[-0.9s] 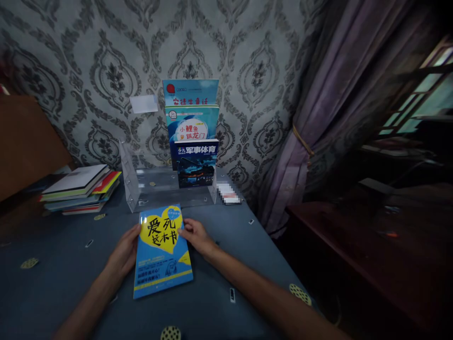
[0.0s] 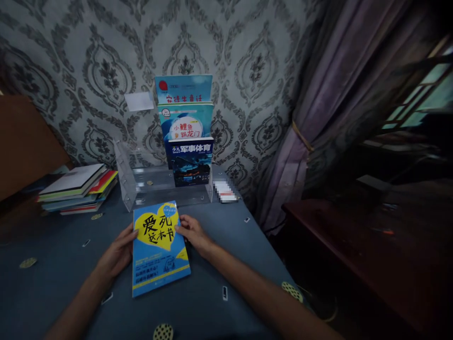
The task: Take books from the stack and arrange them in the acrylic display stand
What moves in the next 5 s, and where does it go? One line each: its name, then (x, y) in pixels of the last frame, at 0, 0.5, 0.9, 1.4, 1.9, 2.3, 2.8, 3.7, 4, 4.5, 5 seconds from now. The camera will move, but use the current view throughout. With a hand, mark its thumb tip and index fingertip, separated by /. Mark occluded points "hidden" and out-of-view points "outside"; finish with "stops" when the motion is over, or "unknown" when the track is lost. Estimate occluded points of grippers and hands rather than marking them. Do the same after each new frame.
blue book with yellow heart: (159, 246) (159, 248) (160, 246) (160, 247) (160, 247) (161, 247) (162, 245) (168, 234) (176, 218) (176, 214) (181, 209)
left hand: (143, 233)/(144, 217) (144, 232)/(142, 218) (147, 234)/(147, 216) (147, 234)/(148, 218) (149, 237)/(149, 217) (151, 240)/(151, 219) (150, 237)/(152, 217) (156, 225)/(158, 201) (163, 216)/(164, 197) (168, 222)/(170, 207) (171, 213)/(172, 195)
right hand: (171, 227)/(173, 223) (172, 228)/(174, 224) (172, 229)/(175, 225) (172, 229)/(174, 224) (172, 230)/(174, 226) (172, 231)/(174, 226) (177, 217)/(175, 222) (182, 221)/(176, 212) (191, 213)/(183, 201) (191, 222)/(186, 213) (193, 215)/(191, 207)

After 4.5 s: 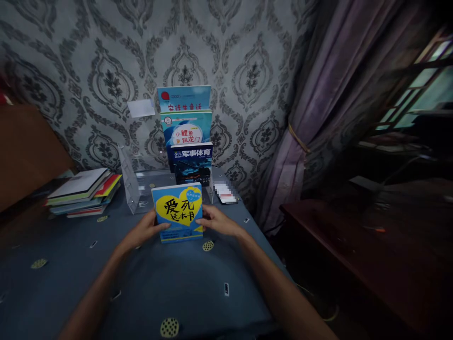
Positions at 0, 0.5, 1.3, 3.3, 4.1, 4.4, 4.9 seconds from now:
blue book with yellow heart: (179, 215) (184, 210) (193, 186) (194, 156) (194, 162) (194, 163) (192, 167)
left hand: (172, 223)/(173, 209) (174, 214)/(174, 197) (186, 192)/(181, 182) (183, 164)/(175, 153) (181, 169)/(176, 168) (181, 170)/(177, 165) (181, 173)/(174, 167)
right hand: (194, 223)/(188, 214) (195, 216)/(193, 208) (203, 192)/(203, 181) (205, 162)/(206, 150) (205, 168)/(207, 163) (206, 169)/(208, 164) (208, 167)/(209, 159)

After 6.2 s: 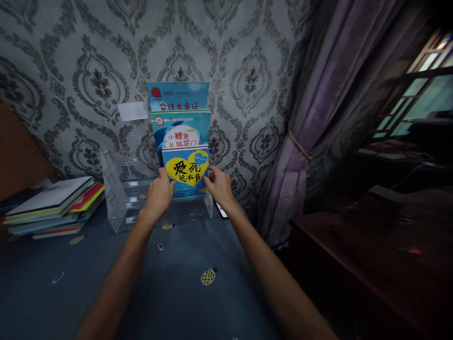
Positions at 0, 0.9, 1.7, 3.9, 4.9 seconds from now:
left hand: (172, 181)/(168, 175) (173, 180)/(168, 175) (172, 181)/(167, 174) (165, 180)/(168, 171) (139, 233)/(151, 230)

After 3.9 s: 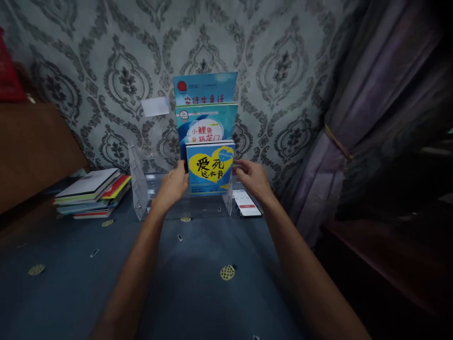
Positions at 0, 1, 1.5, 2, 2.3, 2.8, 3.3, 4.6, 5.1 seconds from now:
left hand: (187, 174)/(189, 166) (161, 223)/(172, 222) (165, 253)/(169, 251) (161, 248)/(168, 248) (161, 242)/(168, 246) (162, 242)/(169, 243) (91, 186)/(84, 177) (73, 208)/(83, 201) (79, 196)/(86, 191)

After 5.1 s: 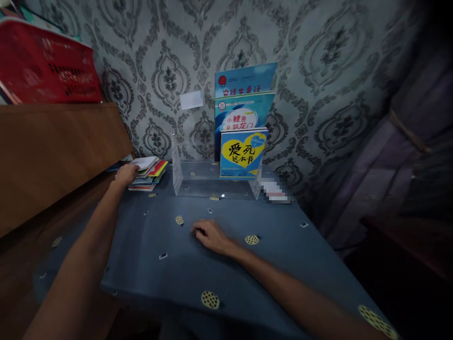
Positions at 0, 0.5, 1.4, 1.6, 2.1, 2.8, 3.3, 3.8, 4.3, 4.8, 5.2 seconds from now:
thin white booklet: (143, 164) (143, 164) (151, 211) (167, 221) (186, 239) (200, 246) (200, 249) (199, 251) (198, 236) (196, 238) (197, 234)
left hand: (136, 172)/(139, 169) (135, 172)/(139, 170) (159, 220)/(163, 220) (178, 237)/(181, 236) (187, 221)/(192, 215) (187, 214)/(185, 215) (190, 219)/(185, 223) (187, 216)/(185, 217) (187, 218)/(190, 216) (188, 223)/(193, 218) (193, 231)/(204, 229)
right hand: (197, 232)/(190, 236) (198, 231)/(190, 236) (197, 230)/(191, 235) (196, 227)/(189, 229) (200, 228)/(193, 224) (217, 215)/(209, 212) (191, 251)/(189, 230) (225, 251)/(219, 229) (220, 219)/(209, 213) (218, 232)/(213, 219) (226, 225)/(219, 224)

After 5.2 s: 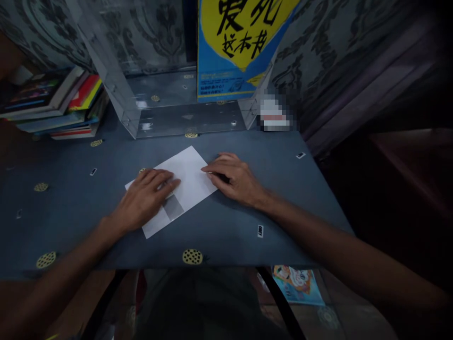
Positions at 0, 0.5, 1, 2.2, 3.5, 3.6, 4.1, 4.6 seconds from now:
thin white booklet: (172, 189) (170, 186) (170, 186) (177, 133) (171, 158) stops
left hand: (165, 189)/(180, 183) (165, 228)/(179, 218) (155, 225)/(178, 201) (150, 144)/(159, 141) (138, 141)/(154, 155) stops
right hand: (208, 174)/(199, 174) (202, 185)/(198, 180) (196, 213)/(188, 185) (195, 143)/(184, 146) (193, 148)/(187, 150) (193, 148)/(187, 151) (192, 151)/(187, 155) (188, 156)/(185, 159)

